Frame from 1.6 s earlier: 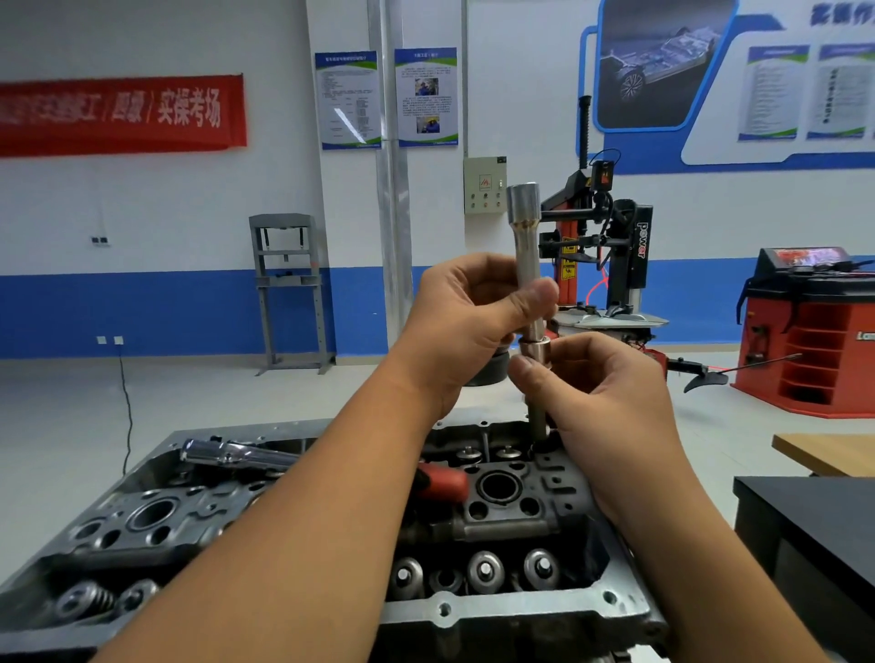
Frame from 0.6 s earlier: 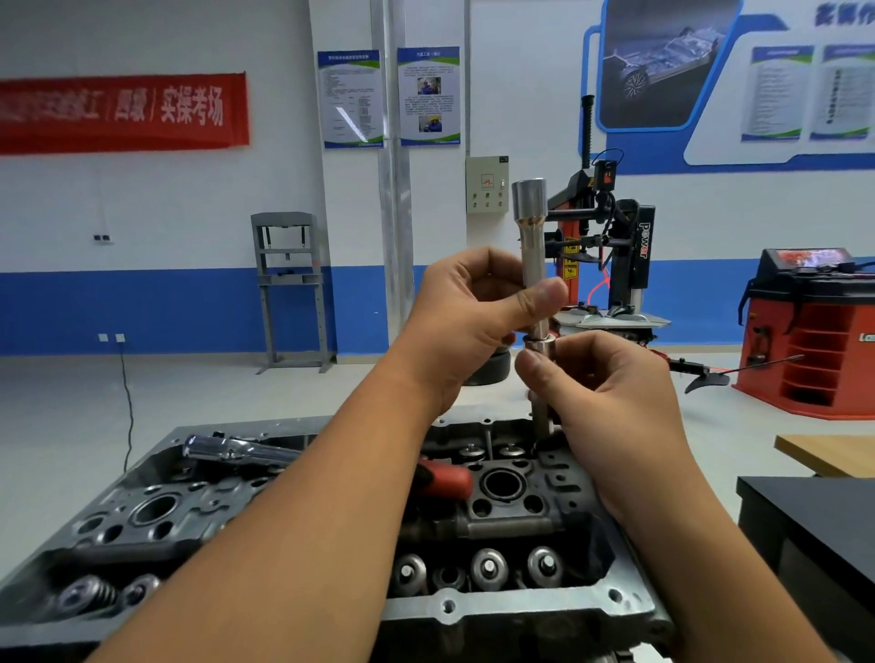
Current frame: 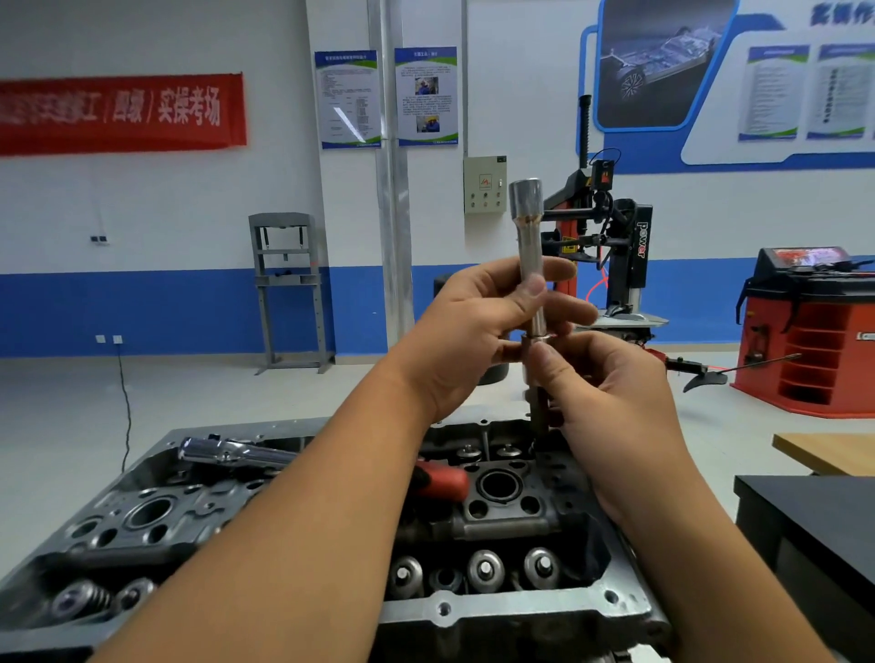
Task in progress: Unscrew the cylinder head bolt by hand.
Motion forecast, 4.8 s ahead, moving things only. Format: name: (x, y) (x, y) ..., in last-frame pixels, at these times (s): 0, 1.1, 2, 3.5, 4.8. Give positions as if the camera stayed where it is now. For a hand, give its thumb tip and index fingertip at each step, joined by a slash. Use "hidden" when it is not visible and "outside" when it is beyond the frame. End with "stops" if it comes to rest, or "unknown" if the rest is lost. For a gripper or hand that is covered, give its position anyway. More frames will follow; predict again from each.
left hand: (535, 282)/(564, 284) (528, 287)/(544, 279) (538, 285)/(556, 283) (550, 293)/(549, 288) (534, 286)/(559, 283)

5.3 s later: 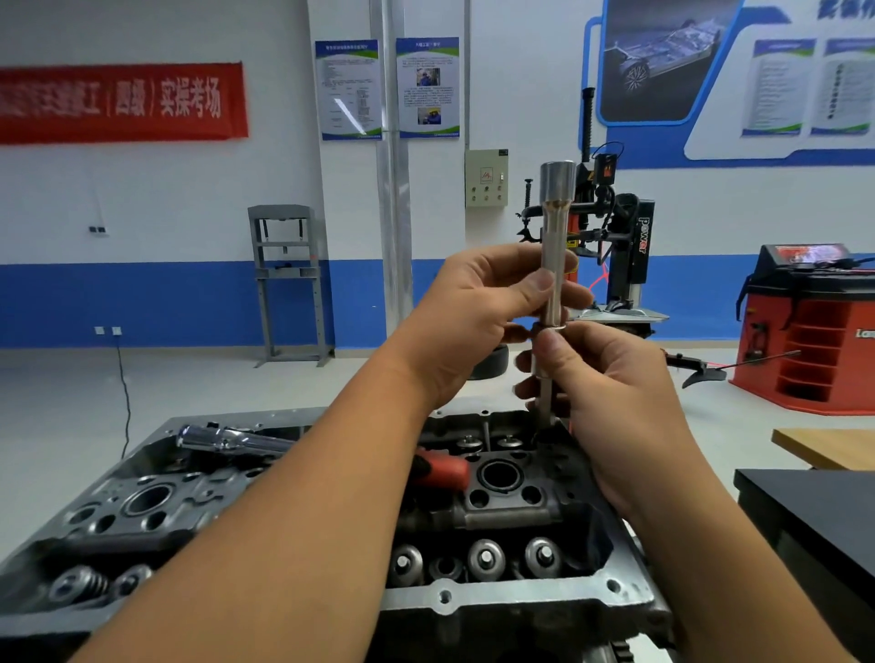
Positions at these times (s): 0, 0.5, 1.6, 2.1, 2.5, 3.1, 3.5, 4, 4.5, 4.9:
chrome socket extension with bit: (551, 295) (539, 297) (539, 295) (540, 295) (540, 295) (547, 291) (571, 272) (534, 276) (559, 302) (549, 299)
left hand: (543, 278)/(566, 276) (547, 276)/(565, 273) (538, 273)/(557, 279) (551, 286)/(554, 281) (545, 277)/(554, 275) (546, 282)/(568, 276) (563, 297)/(576, 287) (534, 277)/(542, 279) (554, 300)/(565, 313) (542, 286)/(557, 305)
right hand: (538, 328)/(523, 336) (537, 331)/(525, 337) (535, 326)/(520, 332) (532, 325)/(525, 342) (534, 326)/(519, 342) (531, 340)/(529, 344) (557, 319)/(548, 325) (512, 357)/(536, 346) (508, 393)/(520, 358) (512, 387)/(526, 354)

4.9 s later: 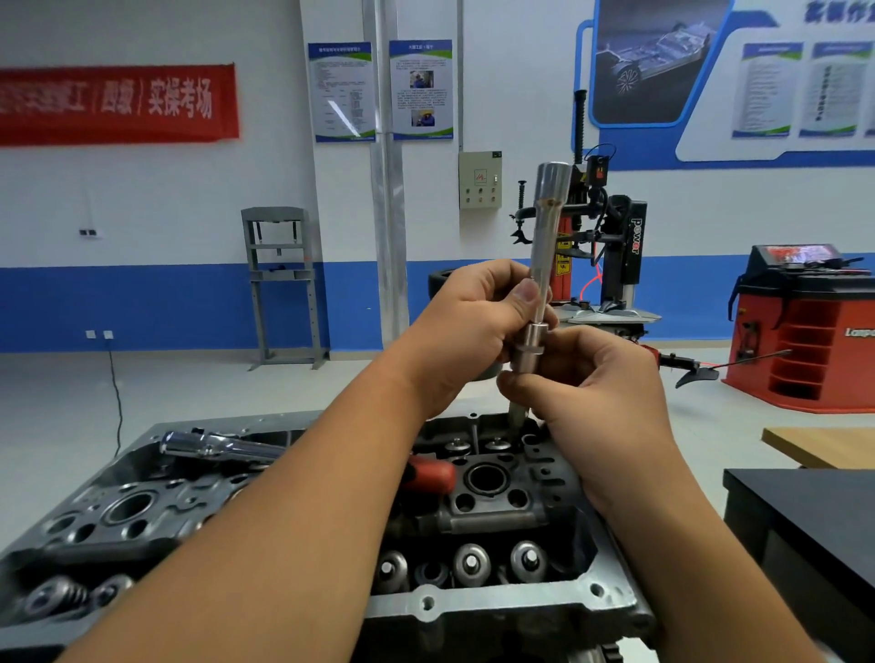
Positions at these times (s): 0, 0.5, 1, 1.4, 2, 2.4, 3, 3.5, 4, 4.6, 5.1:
left hand: (529, 288)/(544, 307) (534, 275)/(548, 296) (543, 276)/(550, 281) (544, 280)/(535, 278) (525, 276)/(553, 279) (532, 281)/(554, 270) (535, 282)/(535, 281) (540, 285)/(531, 276) (541, 280)/(533, 283) (522, 280)/(545, 277) (539, 289)/(529, 271)
right hand: (499, 390)/(514, 356) (500, 387)/(518, 346) (509, 335)/(516, 353) (509, 340)/(514, 348) (510, 333)/(511, 346) (509, 329)/(508, 338) (509, 335)/(515, 333) (509, 339)/(521, 336) (504, 343)/(519, 346) (507, 340)/(521, 330) (509, 335)/(518, 337)

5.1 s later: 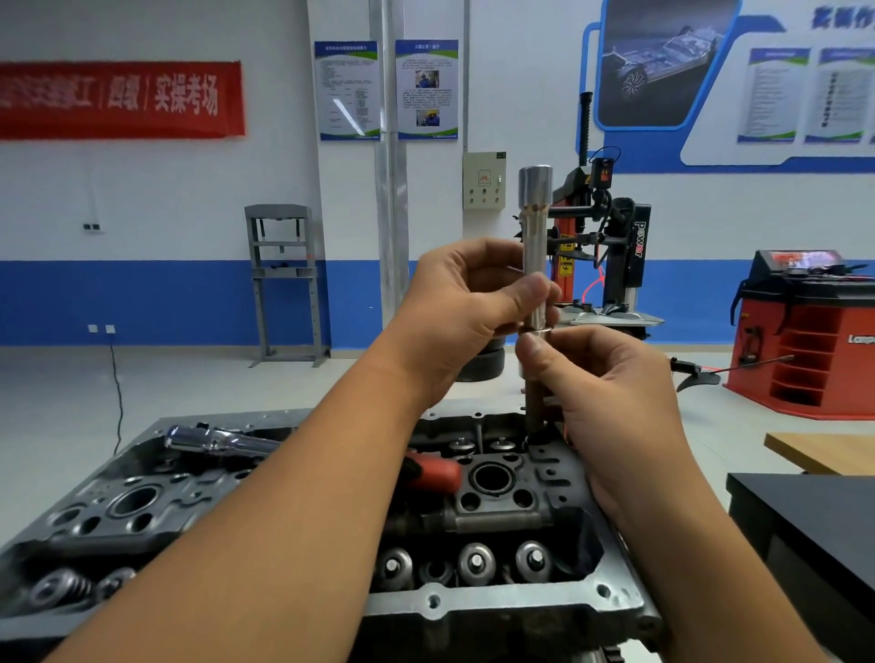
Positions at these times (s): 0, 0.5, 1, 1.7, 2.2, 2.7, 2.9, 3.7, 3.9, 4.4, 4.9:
left hand: (547, 290)/(538, 271) (552, 290)/(539, 276) (551, 288)/(526, 275) (530, 273)/(555, 281) (537, 296)/(550, 274) (554, 289)/(541, 275) (535, 272)/(558, 277) (540, 280)/(558, 282) (558, 294)/(540, 283) (547, 275)/(543, 283) (542, 272)/(555, 280)

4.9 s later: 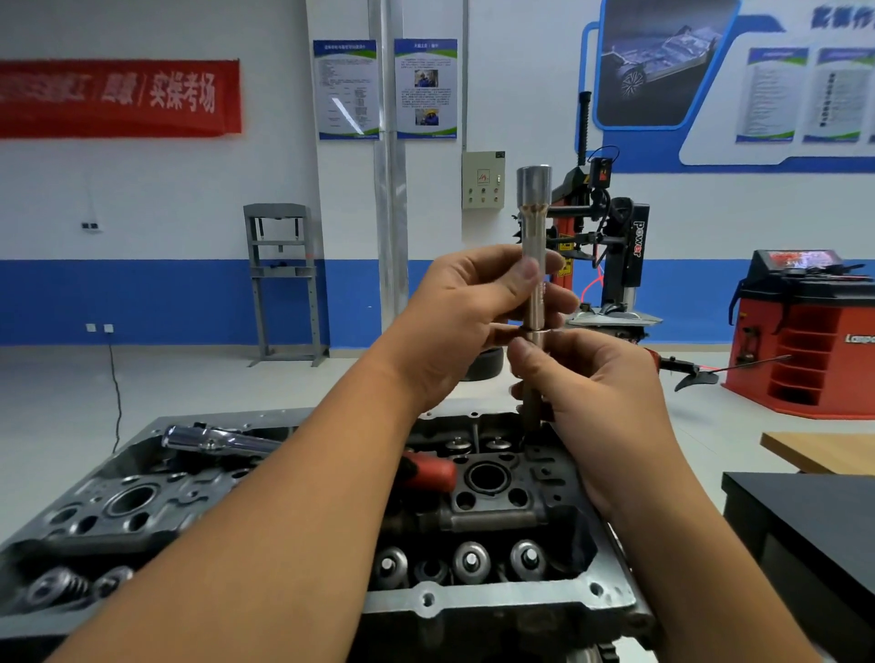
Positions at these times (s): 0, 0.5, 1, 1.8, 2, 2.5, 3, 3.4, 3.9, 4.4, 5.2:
chrome socket extension with bit: (533, 299) (543, 299) (536, 299) (545, 299) (549, 299) (545, 297) (545, 298) (540, 297) (535, 298) (544, 297) (567, 238)
left hand: (537, 273)/(551, 280) (533, 297)/(553, 292) (555, 301)/(539, 289) (556, 300)/(544, 290) (537, 294)/(558, 286) (557, 298)/(543, 281) (548, 292)/(546, 271) (554, 290)/(553, 281) (553, 282)/(553, 291) (549, 277)/(559, 289) (510, 359)/(537, 377)
right hand: (508, 340)/(512, 341) (513, 336)/(514, 345) (509, 344)/(520, 349) (509, 340)/(523, 348) (515, 335)/(515, 343) (506, 333)/(521, 350) (512, 333)/(523, 346) (502, 337)/(516, 342) (518, 333)/(520, 335) (503, 343)/(515, 350) (525, 299)/(529, 314)

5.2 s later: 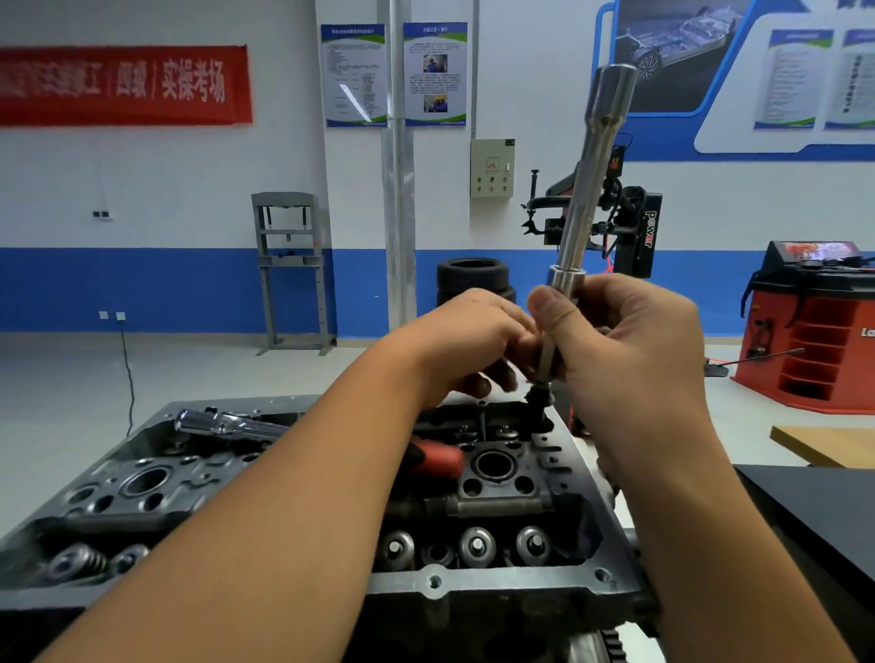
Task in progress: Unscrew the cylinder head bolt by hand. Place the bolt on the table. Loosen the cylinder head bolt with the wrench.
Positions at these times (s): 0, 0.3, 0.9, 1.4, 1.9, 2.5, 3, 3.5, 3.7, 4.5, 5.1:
chrome socket extension with bit: (578, 226) (588, 210) (624, 169) (658, 268) (679, 311) (703, 315) outside hidden hidden hidden hidden
long dark cylinder head bolt: (539, 406) (541, 400) (544, 393) (542, 390) (535, 365) (645, 364) outside hidden hidden hidden hidden
left hand: (518, 348)/(545, 367) (529, 409)/(544, 407) (537, 395)/(547, 397) (533, 387)/(544, 387) (542, 327)/(543, 332) (606, 296)/(656, 298) outside unknown
right hand: (534, 287)/(538, 303) (541, 266)/(550, 282) (567, 202)/(568, 234) (600, 262)/(593, 292) (626, 299)/(625, 307) (662, 243)/(647, 312) outside unknown

